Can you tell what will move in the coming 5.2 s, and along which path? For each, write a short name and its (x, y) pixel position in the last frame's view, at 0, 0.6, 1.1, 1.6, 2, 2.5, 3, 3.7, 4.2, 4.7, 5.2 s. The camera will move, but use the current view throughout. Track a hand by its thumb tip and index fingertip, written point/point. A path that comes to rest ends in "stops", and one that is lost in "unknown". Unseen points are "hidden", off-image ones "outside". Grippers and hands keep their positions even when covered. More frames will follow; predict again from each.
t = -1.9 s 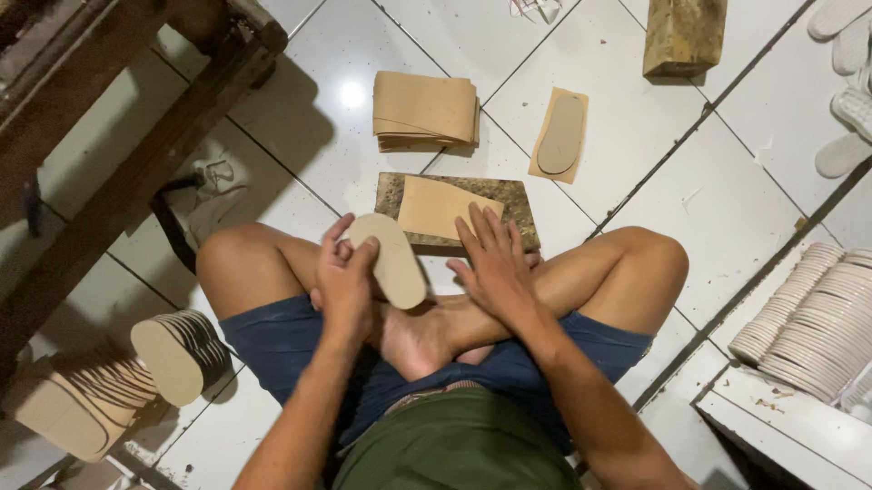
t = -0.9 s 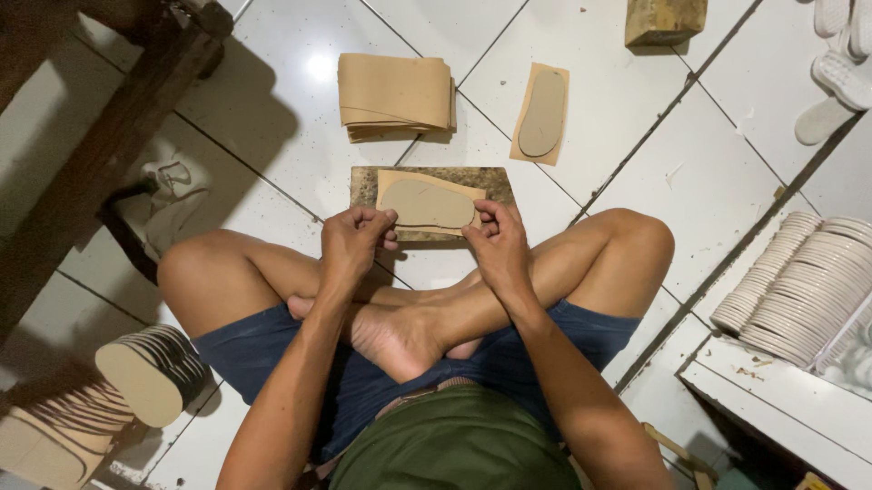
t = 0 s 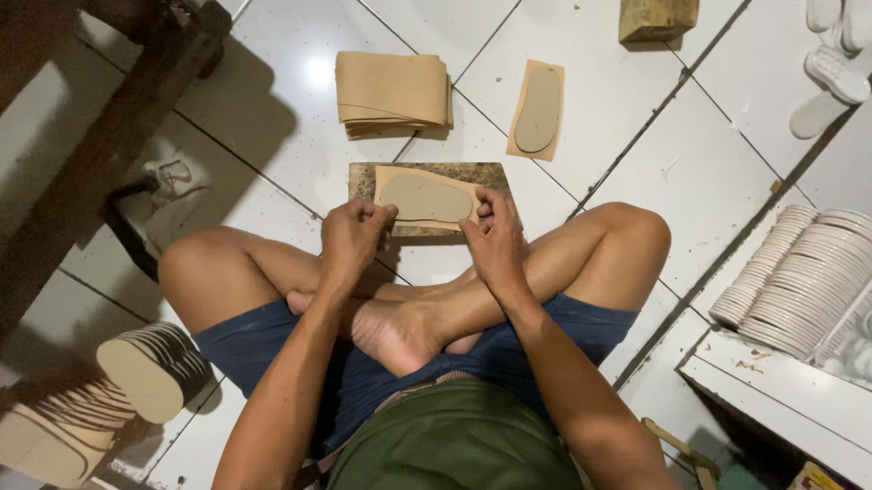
grey-beige oval insole: (426, 199) (445, 218) hidden hidden hidden hidden (450, 177) hidden hidden (451, 251) hidden
pink and tan sheet: (426, 196) (433, 216) (464, 254) (461, 250) (466, 259) (448, 272) (415, 211) (454, 187) (440, 191) (452, 250) (464, 246)
left hand: (392, 207)/(382, 221) (430, 237)/(445, 200) (427, 231)/(433, 231) (451, 270)/(445, 231) (452, 286)/(451, 242) (416, 215)/(420, 216) (406, 278)/(411, 224) (386, 281)/(410, 238) (413, 245)/(411, 215) (429, 259)/(428, 231) (450, 300)/(451, 293)
right hand: (462, 223)/(474, 198) (497, 208)/(498, 189) (493, 228)/(484, 227) (484, 230)/(485, 221) (488, 244)/(493, 233) (461, 265)/(462, 247) (450, 207)/(449, 193) (399, 230)/(384, 179) (533, 156)/(505, 147) (484, 247)/(482, 245) (514, 253)/(503, 234)

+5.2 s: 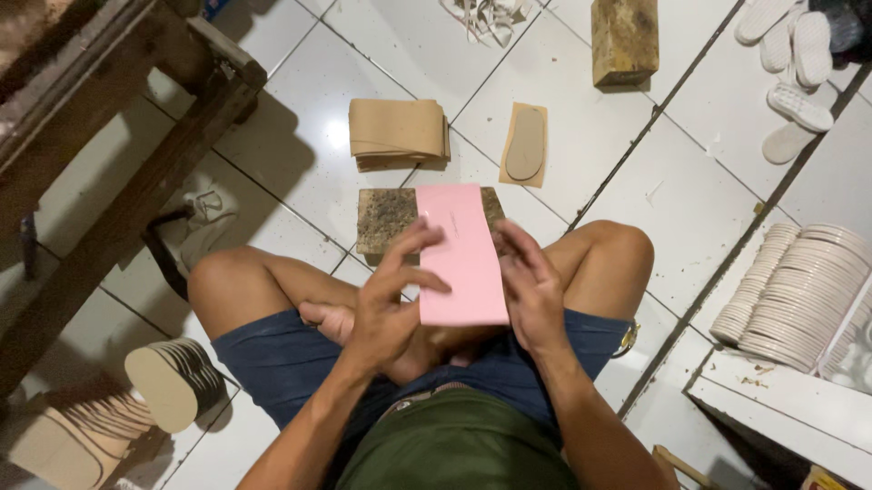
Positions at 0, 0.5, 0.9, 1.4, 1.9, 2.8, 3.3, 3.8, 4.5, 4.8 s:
grey-beige oval insole: hidden hidden hidden (472, 269) (503, 236) (522, 136) stops
pink and tan sheet: (459, 256) (456, 284) (460, 284) (471, 272) (502, 234) (520, 139) stops
grey-beige oval insole: (161, 389) (161, 389) (161, 389) (161, 389) (159, 380) (156, 363) (283, 354) (336, 322) (354, 317) (366, 280)
pink and tan sheet: (396, 127) (396, 127) (396, 127) (396, 127) (396, 127) (396, 127) (396, 127) (384, 117) (410, 77) (413, 196)
left hand: (444, 297)/(444, 289) (423, 261)/(430, 261) (426, 259)/(437, 264) (445, 297)/(461, 278) (149, 340)/(108, 339) (169, 350)/(129, 357) (257, 327)/(255, 312) (332, 293)/(330, 271) (352, 276)/(356, 258) (365, 237)/(371, 198)
right hand: (505, 261)/(495, 245) (488, 262)/(481, 260) (492, 259)/(485, 258) (497, 265)/(485, 259) (522, 243)/(514, 230) (535, 172)/(553, 153) (395, 149)/(399, 127) (400, 141)/(400, 137) (430, 73)/(424, 71) (455, 183)/(446, 177)

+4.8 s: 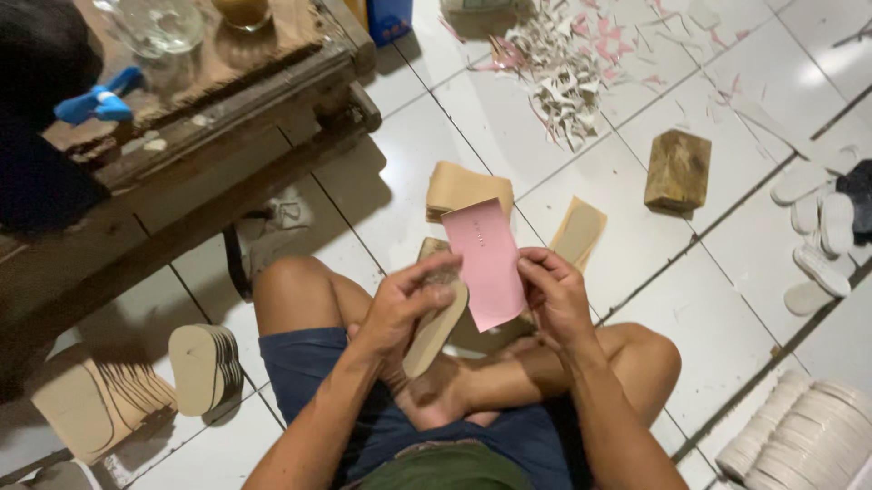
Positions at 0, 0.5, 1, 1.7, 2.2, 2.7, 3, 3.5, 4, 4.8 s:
grey-beige oval insole: (436, 329) (411, 308) (485, 288) (484, 290) (476, 286) hidden hidden hidden hidden hidden
pink and tan sheet: (485, 264) (485, 278) (486, 285) (486, 285) (481, 286) (490, 341) (498, 354) (485, 357) (484, 296) (487, 304)
left hand: (444, 291)/(453, 258) (407, 273)/(409, 261) (454, 286)/(445, 294) (456, 285)/(447, 293) (456, 285)/(437, 295) (463, 314)/(466, 312) (474, 320)/(476, 319) (466, 301)/(471, 304) (448, 348)/(466, 305) (435, 342)/(464, 308)
right hand: (526, 264)/(518, 256) (489, 315)/(485, 296) (518, 302)/(529, 287) (511, 301)/(519, 293) (471, 325)/(489, 280) (505, 340)/(498, 331) (523, 327)/(516, 326) (502, 343)/(498, 337) (521, 286)/(527, 280) (466, 311)/(470, 269)

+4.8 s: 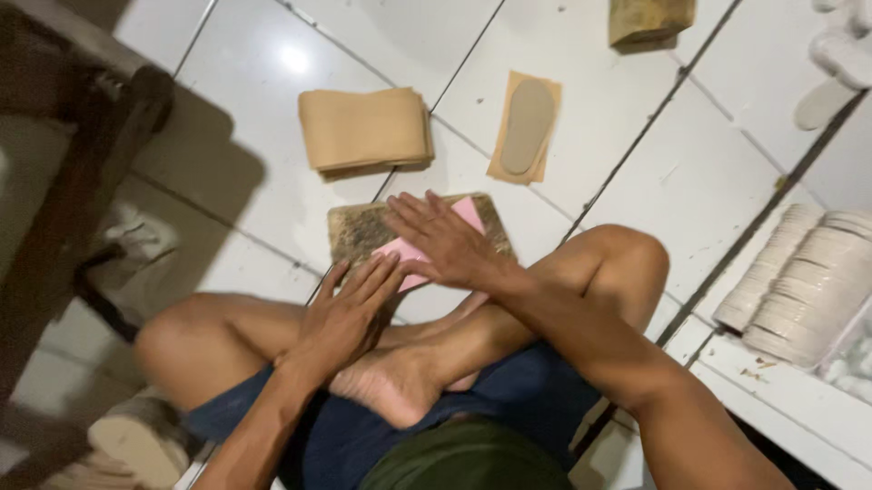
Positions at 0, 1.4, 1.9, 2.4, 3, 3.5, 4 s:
grey-beige oval insole: hidden (422, 287) (524, 113) stops
pink and tan sheet: (429, 245) (422, 297) (521, 123) stops
grey-beige oval insole: (134, 453) (134, 453) (134, 453) (134, 453) (116, 414) (191, 405) (373, 284)
pink and tan sheet: (364, 128) (364, 128) (364, 128) (364, 128) (331, 104) (413, 78) (410, 231)
left hand: (382, 315)/(401, 267) (423, 334)/(413, 284) (295, 323)/(290, 293) (134, 411)/(125, 391) (152, 398)/(105, 409) (164, 387)/(145, 366) (336, 271)/(331, 257)
right hand: (405, 267)/(392, 217) (470, 327)/(469, 308) (528, 167)/(563, 132) (355, 148)/(345, 114) (341, 119)/(347, 113) (431, 50)/(419, 45) (424, 278)/(415, 268)

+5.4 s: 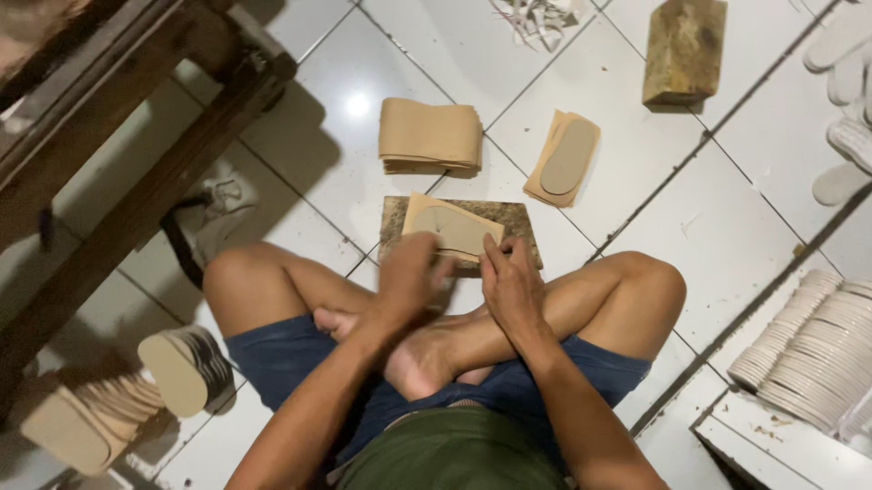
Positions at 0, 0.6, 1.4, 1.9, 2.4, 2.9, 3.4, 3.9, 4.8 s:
grey-beige oval insole: (452, 230) hidden hidden (469, 254) hidden hidden hidden hidden hidden
pink and tan sheet: (454, 227) (473, 288) (465, 314) (464, 313) (466, 310) (467, 322) (448, 249) (455, 235) (448, 229)
left hand: (453, 258)/(437, 248) (463, 274)/(470, 263) (444, 251)/(449, 253) (463, 319)/(449, 250) (473, 330)/(449, 248) (473, 321)/(459, 260) (417, 265)/(380, 222) (398, 313)/(412, 280) (415, 277)/(418, 242)
right hand: (482, 261)/(486, 239) (495, 261)/(490, 252) (485, 285)/(483, 284) (494, 293)/(492, 285) (492, 287)/(500, 276) (487, 296)/(503, 269) (480, 246)/(486, 229) (391, 275)/(395, 239) (529, 221)/(527, 206)

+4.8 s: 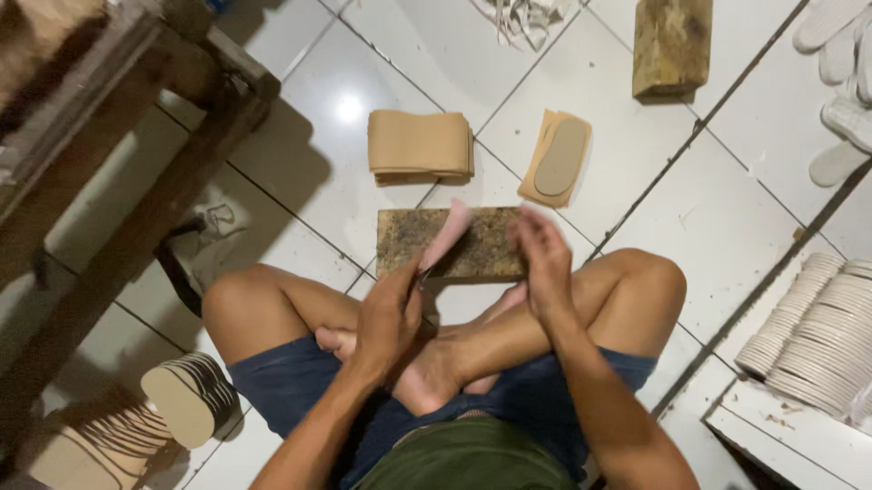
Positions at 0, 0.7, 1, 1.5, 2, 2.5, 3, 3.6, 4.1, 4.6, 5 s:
grey-beige oval insole: hidden (459, 282) hidden hidden hidden (495, 267) (479, 294) (554, 142) stops
pink and tan sheet: (444, 238) (459, 281) (471, 319) (466, 311) (467, 319) (492, 264) (478, 286) (551, 145) stops
pink and tan sheet: (420, 142) (420, 142) (420, 142) (420, 142) (420, 142) (420, 142) (420, 142) (420, 142) (420, 142) (394, 128) (411, 77)
grey-beige oval insole: (177, 406) (177, 406) (177, 406) (177, 406) (177, 406) (177, 406) (177, 406) (177, 406) (177, 406) (143, 402) (118, 409)
left hand: (414, 289)/(415, 255) (444, 321)/(444, 294) (447, 331)/(450, 328) (429, 301)/(436, 297) (440, 293)/(443, 285) (485, 373)/(497, 335) (467, 288)/(469, 256) (304, 304)/(298, 284) (178, 379)/(145, 377) (173, 380)/(139, 379) (159, 382)/(101, 393)
right hand: (525, 225)/(522, 209) (492, 291)/(490, 290) (504, 286)/(484, 289) (496, 292)/(487, 293) (491, 304)/(486, 305) (521, 294)/(506, 291) (505, 329)/(495, 315) (570, 194)/(601, 170) (432, 156)/(433, 132) (416, 148)/(419, 137) (432, 83)/(433, 75)

